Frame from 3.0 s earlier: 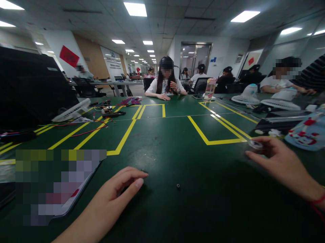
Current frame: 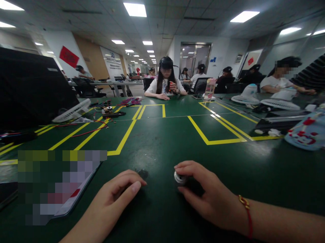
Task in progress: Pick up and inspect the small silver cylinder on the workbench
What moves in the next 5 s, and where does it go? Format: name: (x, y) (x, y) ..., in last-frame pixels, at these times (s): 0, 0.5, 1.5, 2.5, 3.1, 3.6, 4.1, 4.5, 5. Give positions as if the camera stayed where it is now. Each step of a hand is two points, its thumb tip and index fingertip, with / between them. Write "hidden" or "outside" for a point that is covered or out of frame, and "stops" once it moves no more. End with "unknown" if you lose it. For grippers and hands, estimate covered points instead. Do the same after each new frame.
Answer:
small silver cylinder: (180, 178) (183, 179) (278, 154) (276, 154) (276, 154) (249, 151) (177, 180) (182, 179) (189, 178)
tiny dark metal nut: (179, 185) (179, 185) (179, 185) hidden hidden hidden (178, 174) (177, 181) (176, 188)
left hand: (140, 181)/(146, 190) (180, 169)/(184, 173) (138, 178)/(143, 177) (140, 182)/(145, 186) (140, 182)/(144, 189) (143, 184)/(147, 191) (148, 184)/(152, 181) (174, 170)/(178, 173) (171, 185)/(174, 178)
right hand: (185, 190)/(178, 175) (184, 191)/(180, 165) (270, 152)/(282, 145) unknown

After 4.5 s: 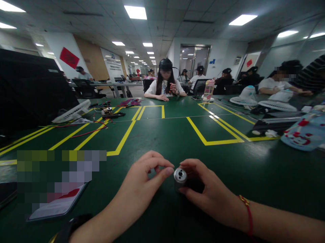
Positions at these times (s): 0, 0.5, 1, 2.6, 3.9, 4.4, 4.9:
small silver cylinder: (180, 178) (186, 177) (270, 150) (270, 151) (180, 180) (181, 180) (220, 154)
tiny dark metal nut: (175, 181) (174, 188) (174, 188) hidden (179, 174) (176, 181) (172, 187)
left hand: (172, 169)/(176, 172) (169, 185)/(172, 178) (136, 181)/(138, 182) (138, 186)/(142, 191) (176, 180)/(181, 174) (172, 184)/(174, 184) (143, 176)/(148, 175)
right hand: (184, 191)/(180, 167) (192, 184)/(186, 167) (263, 152)/(274, 140) (279, 141)/(278, 141) (182, 193)/(181, 163) (184, 192)/(177, 171) (221, 161)/(220, 145)

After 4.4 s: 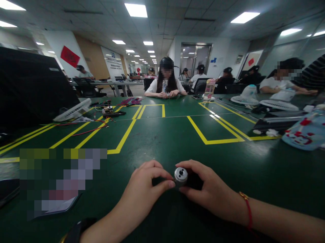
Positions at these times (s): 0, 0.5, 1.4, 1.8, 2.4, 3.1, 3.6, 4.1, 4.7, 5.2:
small silver cylinder: (181, 178) (220, 153) (264, 149) (264, 149) (263, 149) (173, 182) (171, 171) (179, 195) (179, 189) (174, 184)
tiny dark metal nut: (176, 178) (172, 185) hidden hidden hidden hidden hidden hidden hidden hidden
left hand: (172, 181)/(174, 182) (143, 174)/(149, 173) (128, 178)/(132, 175) (130, 180)/(133, 177) (130, 181)/(134, 177) (174, 191)/(180, 173) (171, 181)/(168, 165) (174, 179)/(191, 210) (178, 201)/(183, 178) (168, 191)/(169, 177)
right hand: (184, 190)/(177, 169) (221, 160)/(221, 144) (187, 173)/(184, 171) (274, 144)/(274, 144) (268, 148)/(270, 144) (179, 171)/(172, 173) (188, 173)/(182, 163) (183, 185)/(170, 178) (190, 206)/(178, 189) (189, 195)/(195, 184)

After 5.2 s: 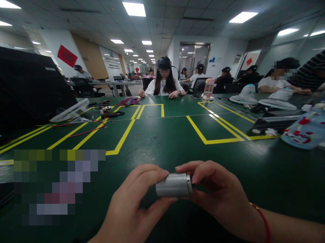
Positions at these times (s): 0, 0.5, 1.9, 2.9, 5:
small silver cylinder: (174, 186) (176, 202) (183, 204) (184, 177) (268, 150)
left hand: (167, 193)/(169, 178) (161, 206)/(167, 202) (180, 191)/(192, 206) (171, 174)/(175, 176) (128, 181)/(132, 178)
right hand: (189, 197)/(195, 186) (193, 200)/(198, 201) (186, 196)/(176, 176) (185, 189)/(180, 170) (276, 142)/(282, 143)

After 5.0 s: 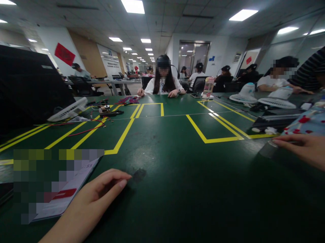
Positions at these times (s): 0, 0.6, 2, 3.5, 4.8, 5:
small silver cylinder: (269, 149) (269, 149) (186, 176) (266, 149) (248, 147) (193, 171)
left hand: (128, 180)/(132, 177) (129, 179)/(133, 180) (177, 182)/(179, 184) (139, 171)/(143, 170) stops
right hand: (276, 141)/(282, 142) (271, 147)/(274, 141) (190, 190)/(181, 168) (268, 136)/(270, 135) (246, 149)/(247, 139) (205, 170)/(198, 153)

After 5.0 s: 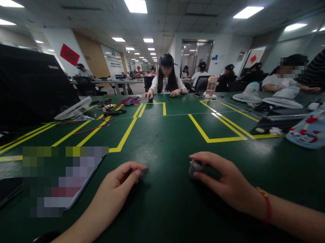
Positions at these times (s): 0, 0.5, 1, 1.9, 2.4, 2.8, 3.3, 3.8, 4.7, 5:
small silver cylinder: (196, 169) (179, 171) (188, 171) (265, 146) (265, 146) (265, 146) (265, 146) (257, 144) (188, 173) (192, 173)
tiny dark metal nut: hidden (180, 167) (180, 171) (180, 180) stops
left hand: (142, 168)/(145, 169) (170, 172)/(176, 165) (179, 178)/(180, 177) (138, 167)/(142, 169) (138, 168)/(143, 175) (137, 169)/(138, 183) (136, 169)/(142, 179) (139, 169)/(144, 178) (184, 166)/(189, 168) (179, 178)/(182, 179)
right hand: (207, 169)/(201, 152) (181, 185)/(178, 162) (191, 184)/(184, 162) (246, 153)/(254, 134) (244, 141)/(242, 137) (279, 140)/(281, 143) (280, 139)/(282, 141) (257, 150)/(261, 142) (188, 190)/(183, 167) (192, 187)/(185, 167)

